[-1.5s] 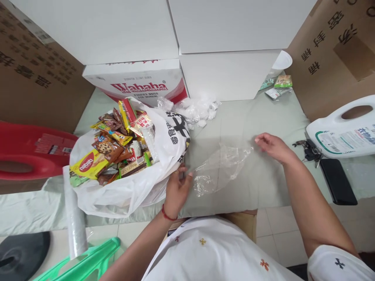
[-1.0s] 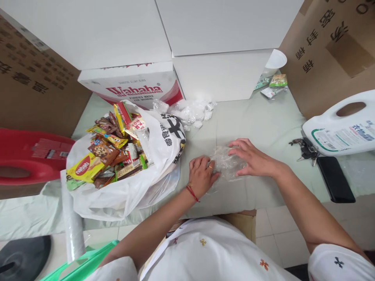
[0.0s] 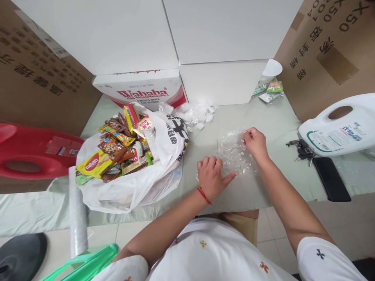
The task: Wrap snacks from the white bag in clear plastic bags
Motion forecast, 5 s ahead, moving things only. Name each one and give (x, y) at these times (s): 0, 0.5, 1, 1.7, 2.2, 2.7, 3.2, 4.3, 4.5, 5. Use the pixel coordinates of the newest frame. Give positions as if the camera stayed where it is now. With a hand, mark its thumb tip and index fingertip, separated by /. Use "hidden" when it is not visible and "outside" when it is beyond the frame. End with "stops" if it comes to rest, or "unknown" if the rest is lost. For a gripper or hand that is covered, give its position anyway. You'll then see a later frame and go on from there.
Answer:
clear plastic wrap sheet: (234, 154) (235, 151) (226, 148) (232, 155) (241, 152) (238, 138) (229, 143) (228, 148) (224, 153) (222, 156)
left hand: (233, 170)/(220, 166) (218, 155)/(215, 152) (197, 141)/(199, 148) (199, 148)/(196, 142) (217, 142)/(206, 132) (208, 131)/(208, 131) (201, 131)/(202, 130) (209, 134)/(209, 135) (207, 142)/(206, 136) (208, 151)/(206, 140)
right hand: (243, 131)/(244, 136) (249, 126)/(249, 132) (245, 120)/(247, 119) (222, 196)/(212, 178) (228, 196)/(220, 184) (226, 171)/(228, 164) (220, 177)/(215, 177) (214, 183)/(209, 181) (212, 193)/(205, 190) (255, 162)/(249, 158)

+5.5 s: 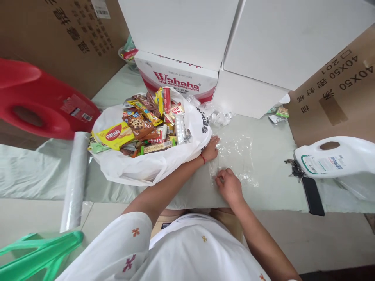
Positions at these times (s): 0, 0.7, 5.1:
right hand: (216, 176)/(217, 178) (193, 185)/(190, 180) (210, 169)/(219, 158)

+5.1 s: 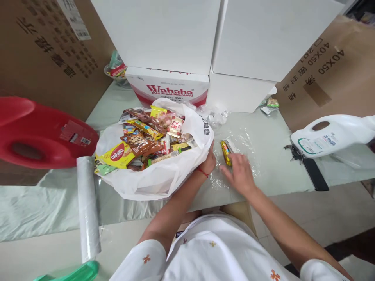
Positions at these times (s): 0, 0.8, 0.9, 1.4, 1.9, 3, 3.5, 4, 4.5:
clear plastic wrap sheet: (237, 152) (245, 153) (247, 153) (242, 151) (246, 151) (242, 153) (242, 153) (245, 159) (238, 160)
bunch of yellow, red and white snack packets: (227, 151) (232, 156) (232, 156) (232, 156) (233, 158) (233, 161) (243, 165) (243, 164) (230, 164)
left hand: (214, 152)/(214, 139) (219, 154)/(223, 153) (227, 151)/(229, 151) (228, 145)/(227, 145) (234, 150)/(234, 150) (220, 150)/(217, 151) (238, 158)/(241, 156) (237, 154)/(237, 155) (216, 148)/(214, 147)
right hand: (219, 167)/(225, 155) (258, 174)/(256, 177) (261, 171)/(259, 174) (264, 160)/(262, 163) (235, 160)/(236, 151) (243, 155)/(239, 159) (255, 146)/(251, 144) (247, 156)/(247, 159) (240, 171)/(231, 170)

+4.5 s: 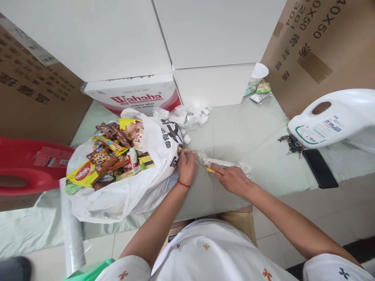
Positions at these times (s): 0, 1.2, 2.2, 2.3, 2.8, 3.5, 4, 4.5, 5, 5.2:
clear plastic wrap sheet: (220, 163) (224, 164) (231, 170) (225, 167) (224, 167) (222, 163) (220, 150) (211, 165) (210, 168) (213, 170)
bunch of yellow, red and white snack packets: (216, 166) (220, 166) (228, 168) (225, 168) (225, 169) (222, 165) (218, 151) (210, 166) (208, 170) (211, 172)
left hand: (194, 153)/(192, 152) (211, 158)/(214, 160) (223, 171)/(231, 166) (223, 172)/(231, 166) (227, 171)/(226, 158) (223, 180)/(228, 164) (221, 155)/(215, 151) (208, 155)/(207, 148) (199, 160)/(205, 157) (206, 162)/(211, 161)
right hand: (222, 176)/(213, 175) (223, 174)/(211, 168) (240, 179)/(238, 169) (231, 169)/(232, 163) (232, 167)/(230, 157) (230, 176)/(221, 167) (221, 161)/(222, 157) (216, 173)/(211, 169) (210, 184)/(212, 178) (211, 182)/(216, 165)

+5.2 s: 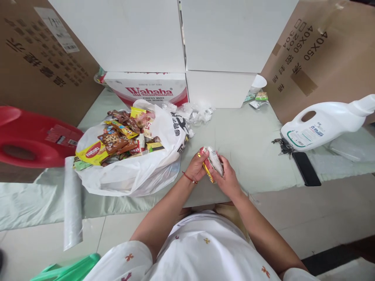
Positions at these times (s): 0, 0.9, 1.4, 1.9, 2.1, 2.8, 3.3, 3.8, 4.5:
clear plastic wrap sheet: (212, 162) (256, 115) (250, 102) stops
bunch of yellow, red and white snack packets: (211, 163) (255, 115) (249, 103) stops
clear plastic wrap sheet: hidden hidden hidden (199, 114) (192, 114) (216, 170) (215, 166) (216, 165) (221, 164)
left hand: (209, 151)/(213, 152) (206, 168)/(207, 167) (174, 195)/(179, 200) (162, 201)/(167, 200) (157, 208)/(164, 208) (209, 176)/(207, 178) (217, 178)/(211, 177) (202, 172)/(196, 169) (196, 146)/(193, 150)
right hand: (212, 169)/(216, 156) (258, 111)/(258, 116) (253, 123)/(254, 126) (204, 121)/(203, 112) (199, 115)/(200, 114) (222, 170)/(223, 168) (215, 177)/(215, 177) (229, 171)/(231, 171) (245, 173)/(247, 173)

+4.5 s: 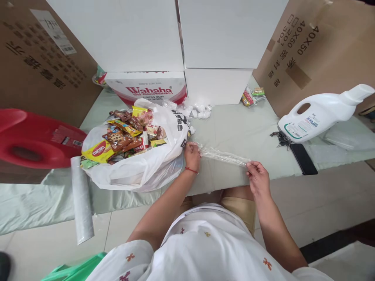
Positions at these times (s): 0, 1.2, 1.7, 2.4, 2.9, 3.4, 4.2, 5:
clear plastic wrap sheet: (223, 157) (225, 172) (229, 166) (228, 146) (222, 143) (217, 150) (223, 159) (222, 149)
left hand: (198, 141)/(195, 146) (210, 158)/(211, 159) (216, 160)/(219, 162) (204, 148)/(203, 148) (218, 141)/(215, 148) (208, 155)/(207, 157) (218, 144)/(216, 134) (217, 141)/(214, 131)
right hand: (246, 164)/(248, 164) (228, 158)/(224, 159) (232, 152)/(232, 158) (234, 128)/(235, 129) (232, 128)/(234, 123) (230, 129)/(231, 123) (237, 134)/(237, 140) (232, 144)/(238, 141)

